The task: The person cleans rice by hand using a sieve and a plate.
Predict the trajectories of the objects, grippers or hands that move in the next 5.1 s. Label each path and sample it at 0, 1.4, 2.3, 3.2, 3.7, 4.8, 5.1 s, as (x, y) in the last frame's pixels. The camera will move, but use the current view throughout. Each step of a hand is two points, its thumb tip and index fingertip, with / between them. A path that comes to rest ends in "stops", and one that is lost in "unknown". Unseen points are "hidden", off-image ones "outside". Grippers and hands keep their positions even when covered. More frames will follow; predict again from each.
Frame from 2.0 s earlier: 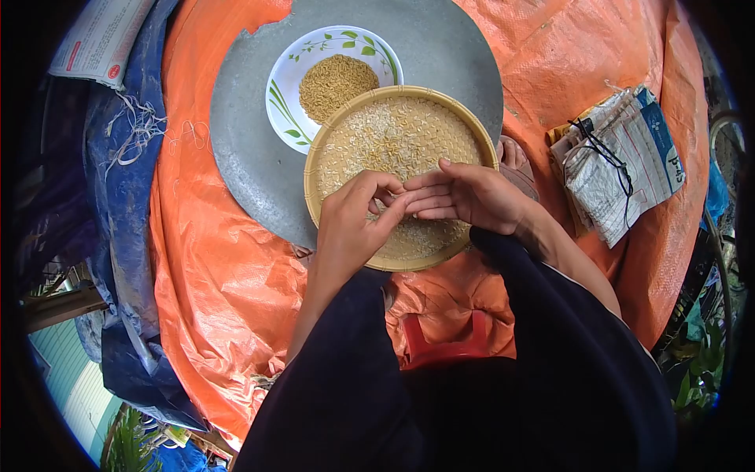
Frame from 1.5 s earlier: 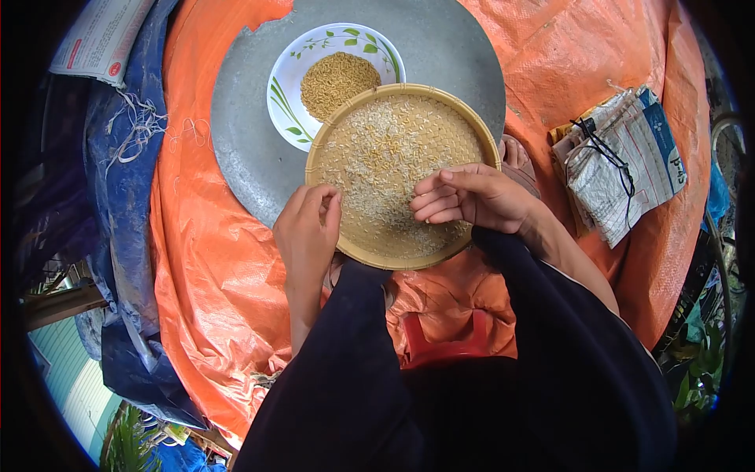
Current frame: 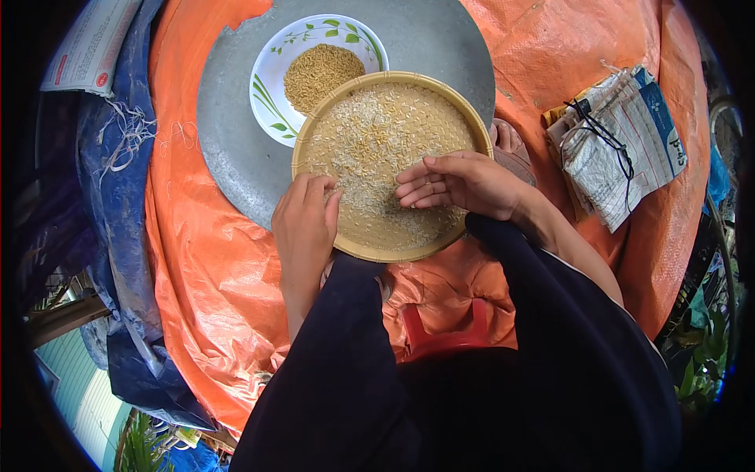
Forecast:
left hand: (337, 195)/(330, 186) (335, 198)/(328, 194) (290, 328)/(282, 331) (250, 415)/(244, 416) (248, 444)/(241, 449) unknown
right hand: (426, 155)/(402, 181) (448, 146)/(417, 174) (695, 320)/(694, 296) unknown

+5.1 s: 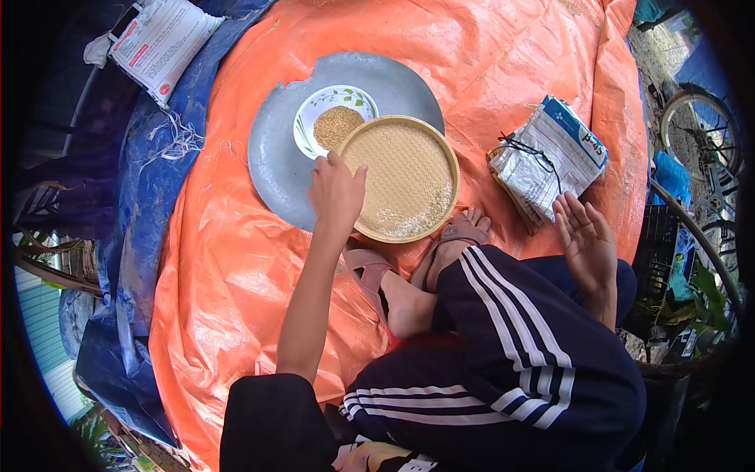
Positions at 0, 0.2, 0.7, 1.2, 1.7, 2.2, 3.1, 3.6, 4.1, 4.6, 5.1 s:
round woven bamboo sieve: (395, 178) (395, 179) (379, 169) (360, 158) (366, 156) (364, 171) (370, 179) (373, 165) (354, 181) stops
left hand: (362, 165)/(339, 160) (344, 192)/(331, 196) (316, 198)/(311, 209) (309, 189)/(307, 201) (321, 196)/(321, 208) (333, 205)/(329, 210) (236, 305)/(230, 298) (329, 194)/(313, 185) (311, 192)/(297, 180) (346, 197)/(343, 196) (346, 201)/(342, 200)
right hand: (591, 204)/(563, 195) (596, 212)/(570, 203) (585, 204)/(558, 194) (580, 209)/(553, 197) (579, 205)/(551, 193) (581, 201)/(547, 184) (427, 145)/(400, 145) (423, 148)/(402, 151) (401, 154)/(385, 160) (395, 159)/(380, 166) (391, 161)/(373, 175)

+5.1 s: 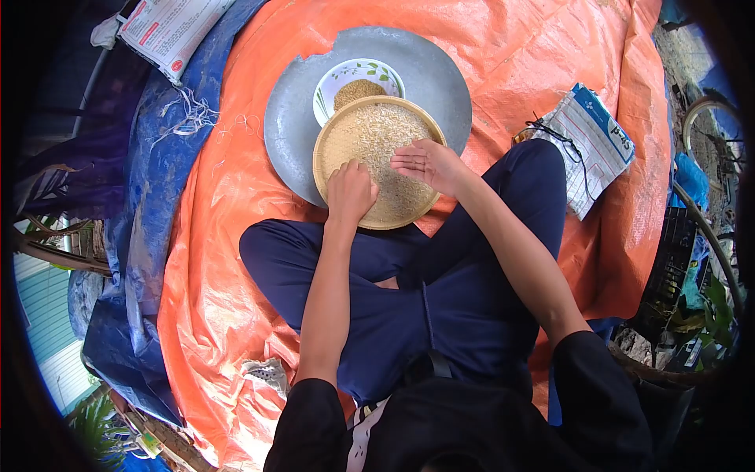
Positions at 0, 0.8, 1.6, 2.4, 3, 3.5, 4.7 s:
left hand: (367, 179)/(363, 178) (372, 164)/(368, 162) (396, 184)/(393, 179) (397, 185)/(394, 184) (390, 180)/(388, 176) (392, 185)/(389, 182) (385, 185)/(386, 183)
right hand: (416, 139)/(396, 152) (437, 148)/(407, 159) (436, 152)/(413, 154) stops

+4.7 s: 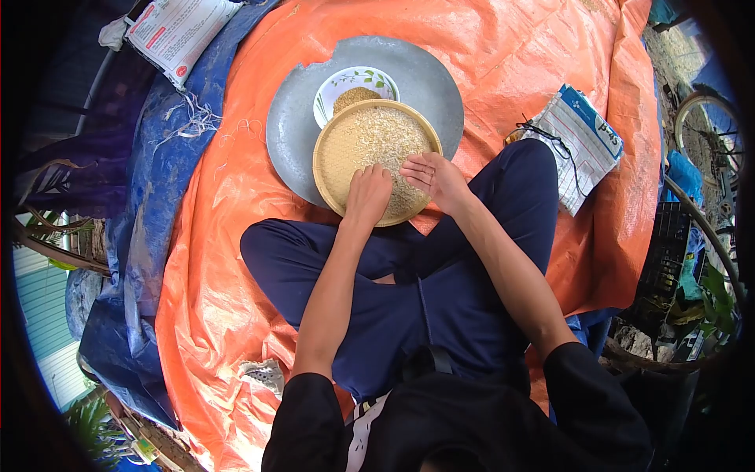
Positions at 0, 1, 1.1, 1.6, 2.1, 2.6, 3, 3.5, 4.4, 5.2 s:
left hand: (382, 183)/(383, 182) (385, 189)/(381, 186) (385, 188)/(380, 187) (387, 185)/(383, 182) (389, 176)/(385, 165) (385, 180)/(382, 173) (388, 185)/(388, 180) (390, 189)/(392, 179) (387, 194)/(388, 176) (386, 192)/(385, 177)

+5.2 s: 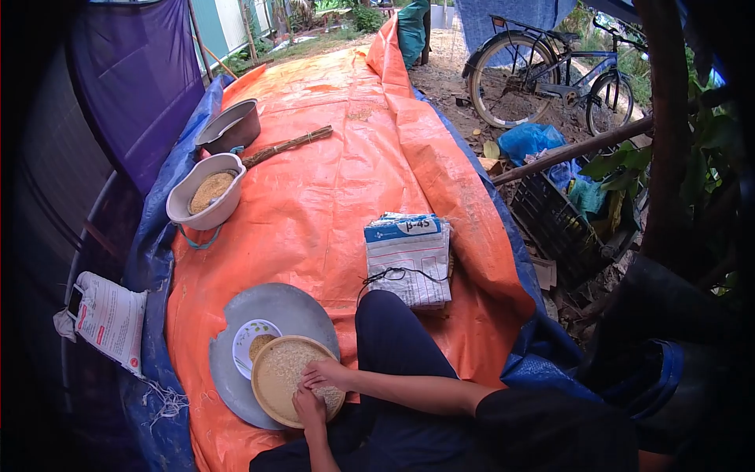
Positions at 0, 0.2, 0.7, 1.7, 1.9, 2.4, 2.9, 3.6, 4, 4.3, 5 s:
left hand: (314, 395)/(306, 387) (302, 390)/(292, 388) (297, 383)/(287, 389) (311, 391)/(303, 384) (312, 390)/(304, 382) (311, 388)/(299, 382) (299, 381)/(286, 381) (312, 388)/(305, 381) (311, 388)/(304, 381) (306, 384)/(290, 380) (306, 383)/(295, 380)

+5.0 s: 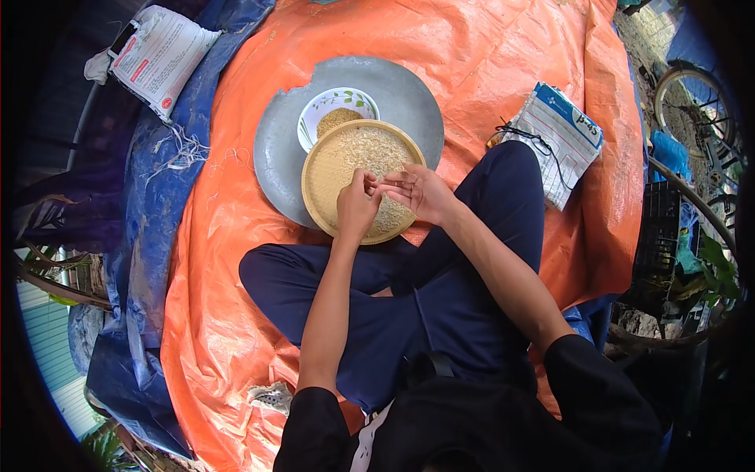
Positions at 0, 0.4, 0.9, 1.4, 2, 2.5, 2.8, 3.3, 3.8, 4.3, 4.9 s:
left hand: (380, 189)/(370, 180) (386, 198)/(384, 189) (386, 200)/(384, 198) (388, 200)/(386, 201) (390, 183)/(389, 182) (394, 202)/(391, 196) (394, 205)/(392, 199) (395, 202)/(394, 201) (394, 201)/(393, 200) (397, 206)/(394, 201) (400, 189)/(397, 189)
right hand: (410, 161)/(388, 172) (411, 165)/(392, 173) (414, 164)/(396, 170) (414, 165)/(397, 170) (411, 171)/(397, 179) (416, 167)/(400, 173) (415, 167)/(400, 172) (416, 166)/(402, 171) (419, 163)/(404, 168) (419, 162)/(405, 168) (423, 163)/(410, 171)

